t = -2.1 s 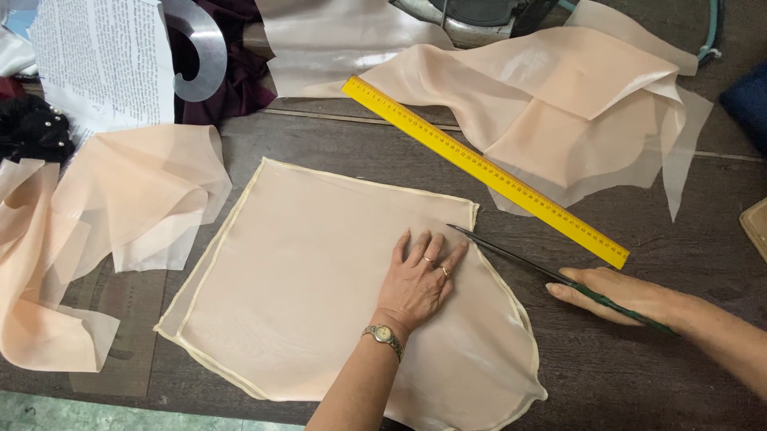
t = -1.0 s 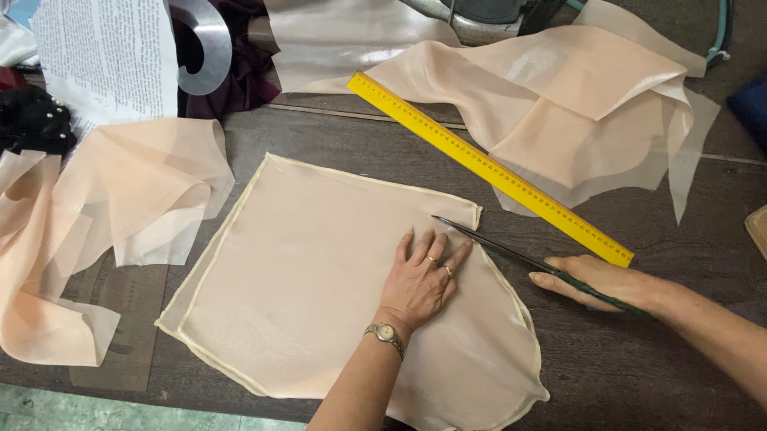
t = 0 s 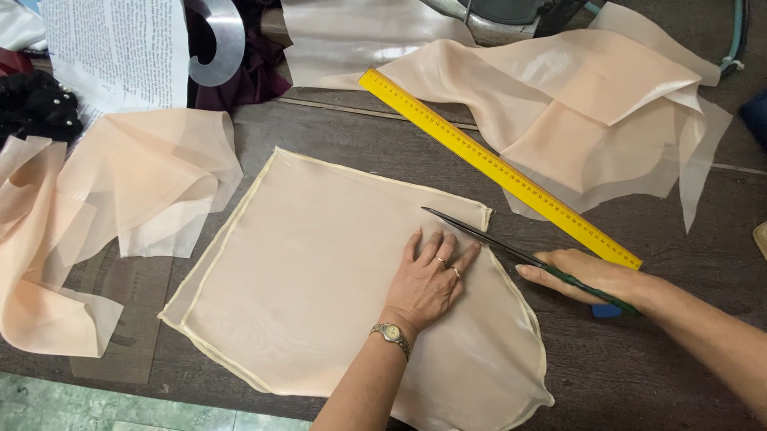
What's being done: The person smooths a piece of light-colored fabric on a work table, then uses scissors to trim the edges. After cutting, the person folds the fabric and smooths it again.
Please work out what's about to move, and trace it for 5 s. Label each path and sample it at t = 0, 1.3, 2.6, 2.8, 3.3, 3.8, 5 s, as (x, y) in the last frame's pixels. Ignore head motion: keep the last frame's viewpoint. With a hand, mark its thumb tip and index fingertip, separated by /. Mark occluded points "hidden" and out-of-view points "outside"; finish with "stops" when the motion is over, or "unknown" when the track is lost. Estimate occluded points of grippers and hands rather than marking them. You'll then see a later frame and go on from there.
green-handled scissors: (531, 260) (493, 239) (463, 222) (456, 220) (445, 215) (439, 214) (422, 209)
left hand: (463, 280)/(479, 245) (461, 280)/(475, 250) (460, 281)/(470, 257) (459, 282)/(469, 258) (460, 282)/(469, 258) (462, 283)/(470, 257) (320, 196)/(298, 162)
right hand: (519, 271)/(544, 286) (484, 245)/(513, 262) (447, 227)/(480, 244) (440, 228)/(475, 245) (430, 224)/(465, 238) (430, 225)/(465, 233) (405, 216)/(442, 234)

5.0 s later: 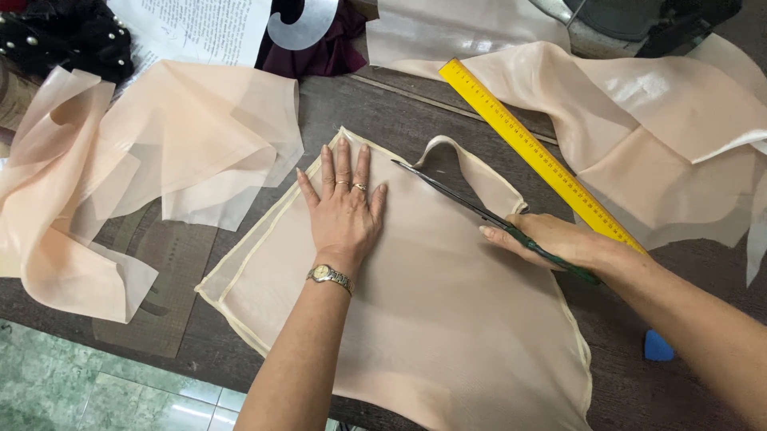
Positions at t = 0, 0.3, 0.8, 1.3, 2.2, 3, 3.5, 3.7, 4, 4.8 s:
green-handled scissors: (495, 220) (496, 218) (494, 217) (475, 210) (456, 206) (431, 197) (421, 190) (429, 182) (672, 258) outside
right hand: (479, 225)/(508, 249) (483, 221)/(511, 248) (479, 224)/(511, 249) (467, 217)/(504, 243) (449, 211)/(480, 236) (425, 197)/(458, 221) (417, 196)/(448, 210) (429, 194)/(460, 210) (631, 286)/(653, 286) (752, 353)/outside

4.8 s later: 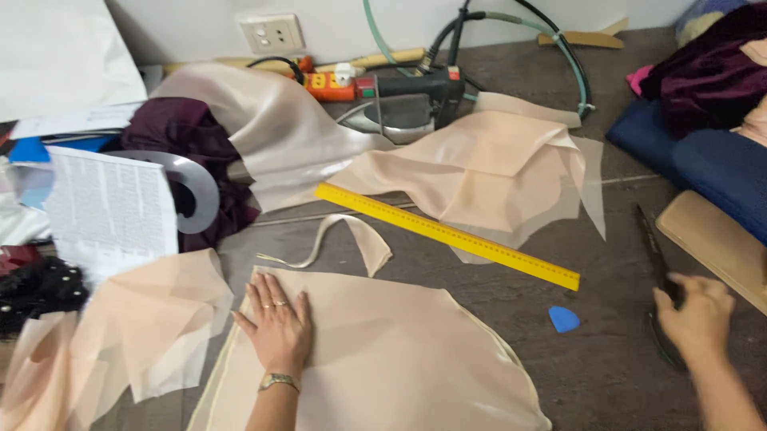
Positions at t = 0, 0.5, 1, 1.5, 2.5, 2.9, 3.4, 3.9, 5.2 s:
green-handled scissors: (662, 278) (629, 281) stops
hemmed beige fabric panel: (369, 369) (369, 369) (369, 369) (375, 367) (404, 356) stops
narrow beige fabric strip: (362, 231) (354, 221) (521, 157) stops
sheer peach fabric piece: (150, 321) (150, 321) (150, 321) (150, 321) (147, 324) (151, 321) (157, 348) (147, 358) (177, 358)
left hand: (302, 295)/(267, 276) (300, 294)/(263, 274) (292, 299)/(257, 275) (227, 394)/(206, 372) (161, 347)/(144, 328) (157, 342)/(160, 340) (198, 398)/(197, 399) (158, 427)/(165, 417) outside
right hand: (641, 290)/(654, 273) (360, 242)/(353, 235) (536, 231)/(540, 213) (520, 359)/(527, 353) (348, 301)/(353, 302) (353, 300)/(358, 301) (356, 302)/(362, 303) (355, 300)/(364, 302) (310, 366)/(301, 363)

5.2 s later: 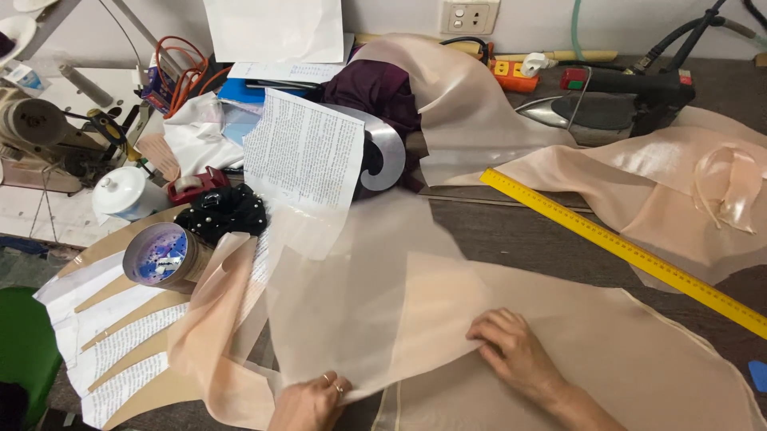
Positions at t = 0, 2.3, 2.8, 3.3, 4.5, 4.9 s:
hemmed beige fabric panel: (557, 365) (557, 365) (557, 365) (557, 365) (545, 366) (542, 366)
sheer peach fabric piece: (369, 299) (295, 243) (303, 233) stops
yellow ruler: (629, 251) (625, 253) outside outside outside outside
left hand: (342, 398)/(344, 390) (361, 322)/(359, 289) (462, 318)/(468, 283) (455, 312)/(460, 276) (420, 263)/(401, 253) (417, 259)/(409, 262)
right hand: (479, 345)/(472, 339) (669, 292)/(669, 259) outside outside (612, 298)/(629, 303) (619, 295)/(622, 299)

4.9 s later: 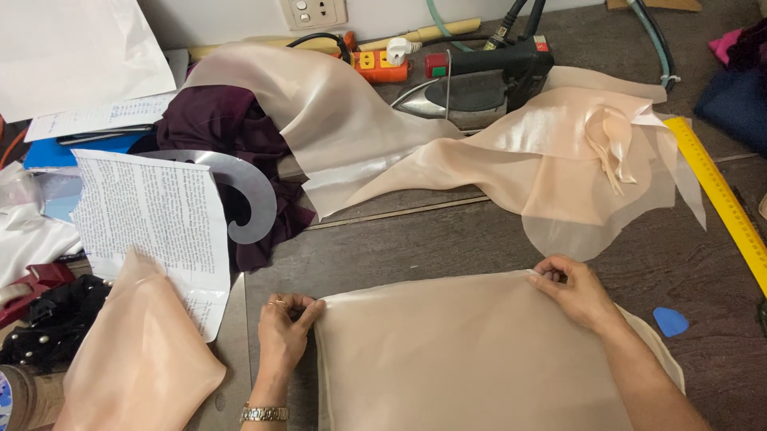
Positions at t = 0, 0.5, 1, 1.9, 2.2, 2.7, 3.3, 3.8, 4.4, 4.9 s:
left hand: (323, 303)/(316, 308) (316, 300)/(313, 307) (318, 316)/(318, 312) (323, 303)/(310, 303) (321, 303)/(313, 310) (317, 302)/(308, 305) (328, 325)/(318, 319) (322, 318)/(323, 320) (297, 316)/(307, 317) (290, 321)/(293, 317)
right hand: (530, 278)/(534, 281) (531, 274)/(535, 281) (538, 281)/(532, 280) (526, 283)/(533, 270) (528, 280)/(533, 278) (525, 269)/(529, 266) (544, 266)/(528, 267) (531, 281)/(528, 278) (545, 277)/(544, 277) (550, 278)/(550, 275)

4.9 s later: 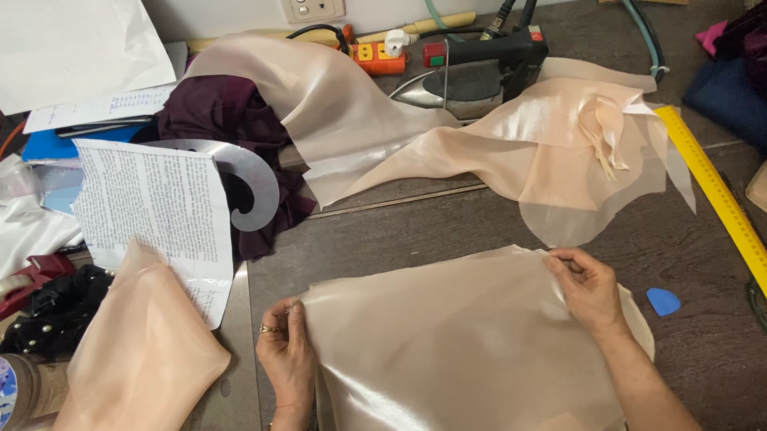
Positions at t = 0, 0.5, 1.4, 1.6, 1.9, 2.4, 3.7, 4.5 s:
hemmed beige fabric panel: (470, 353) (470, 353) (466, 349) (461, 334) (461, 325) stops
left hand: (295, 307)/(298, 303) (295, 309)/(298, 306) (286, 300)/(289, 301) (290, 274)/(291, 275) (300, 266)/(297, 270) (305, 263)/(298, 276) (354, 290)/(329, 253) (349, 286)/(323, 250)
right hand: (548, 262)/(548, 259) (551, 265)/(549, 263) (536, 261)/(535, 263) (515, 237)/(517, 239) (511, 233)/(510, 234) (502, 227)/(506, 230) (520, 216)/(511, 205) (479, 250)/(484, 213)

